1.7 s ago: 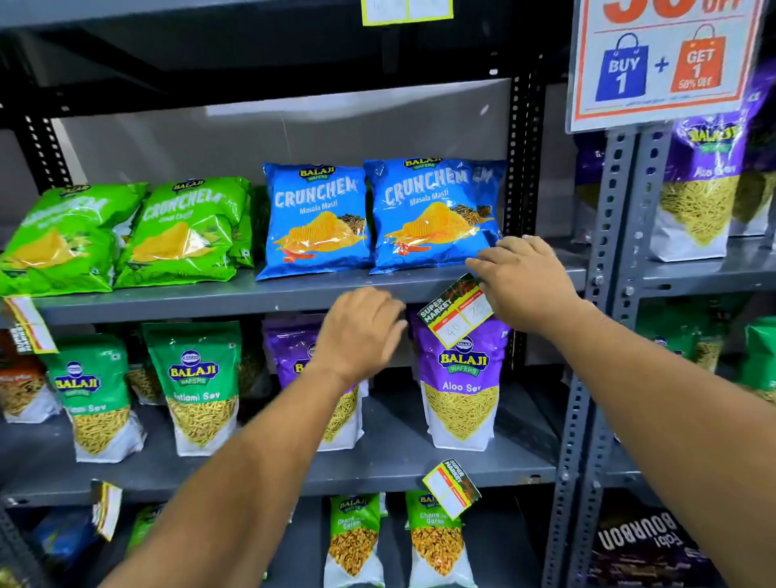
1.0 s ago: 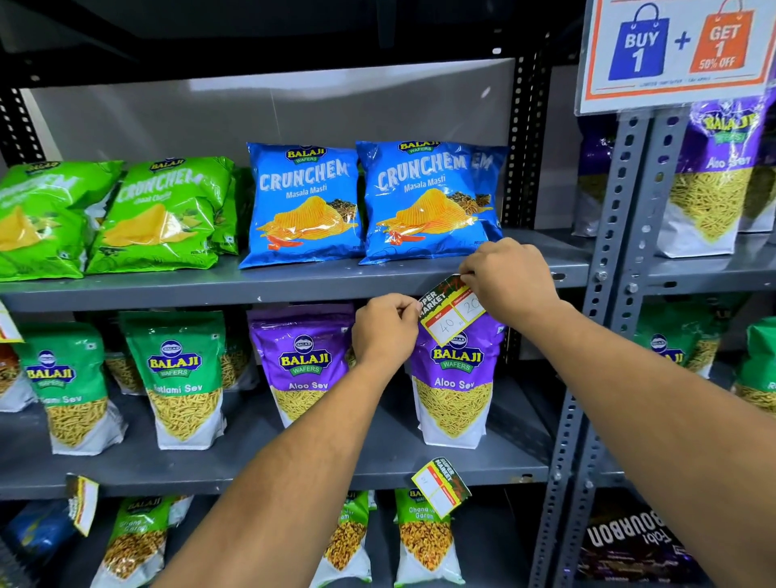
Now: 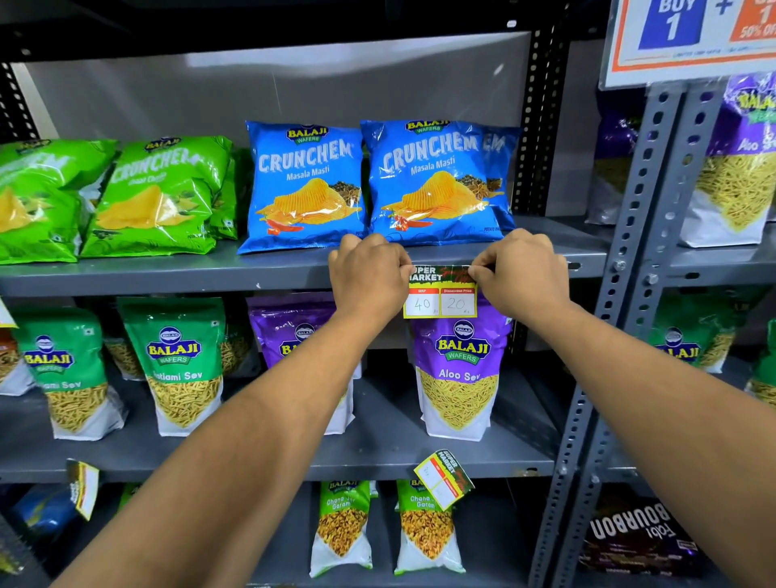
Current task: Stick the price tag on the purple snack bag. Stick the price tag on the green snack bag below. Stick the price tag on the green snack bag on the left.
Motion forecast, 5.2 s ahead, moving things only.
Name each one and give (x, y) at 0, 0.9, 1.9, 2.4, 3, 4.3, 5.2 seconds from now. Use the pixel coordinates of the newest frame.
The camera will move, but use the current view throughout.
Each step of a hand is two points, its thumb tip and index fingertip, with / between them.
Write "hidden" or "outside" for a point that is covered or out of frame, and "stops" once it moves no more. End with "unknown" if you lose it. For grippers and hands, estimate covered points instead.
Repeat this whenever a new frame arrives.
yellow supermarket price tag: (444, 479) (444, 479) (454, 484) (454, 487) (451, 479) (433, 493) hidden
left hand: (411, 262)/(405, 266) (375, 372)/(342, 330) (445, 462)/(439, 467) (424, 473)/(421, 479) (410, 473)/(409, 475) (122, 536)/(95, 498) (42, 511)/(35, 506)
right hand: (471, 263)/(475, 272) (492, 369)/(501, 328) (476, 499)/(478, 509) (482, 473)/(484, 482) (476, 463)/(485, 477) (307, 494)/(296, 458) (93, 458)/(85, 444)

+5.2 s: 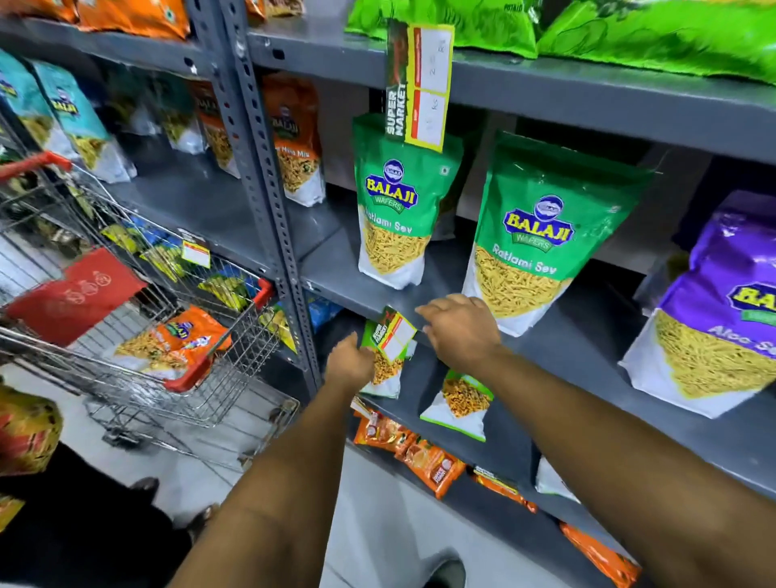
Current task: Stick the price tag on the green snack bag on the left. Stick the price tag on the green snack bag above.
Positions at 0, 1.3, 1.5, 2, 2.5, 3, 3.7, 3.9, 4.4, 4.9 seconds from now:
yellow supermarket price tag: (418, 85) (418, 85) (418, 85) (418, 85) (418, 85) (421, 87) (362, 115) (366, 105) (380, 101) (385, 94)
left hand: (364, 345)/(352, 334) (361, 309)/(361, 314) (361, 313)/(359, 317) (371, 309)/(363, 296) (411, 166)/(412, 149) (403, 138)/(404, 137) (331, 91)/(333, 76) (340, 76)/(333, 59) (352, 67)/(352, 59) (360, 63)/(349, 49)
right hand: (427, 324)/(416, 303) (407, 332)/(409, 337) (408, 334)/(409, 340) (406, 329)/(418, 321) (438, 156)/(445, 151) (394, 36)/(398, 3) (405, 97)/(412, 106) (413, 81)/(417, 88) (419, 73)/(431, 88) (429, 70)/(451, 82)

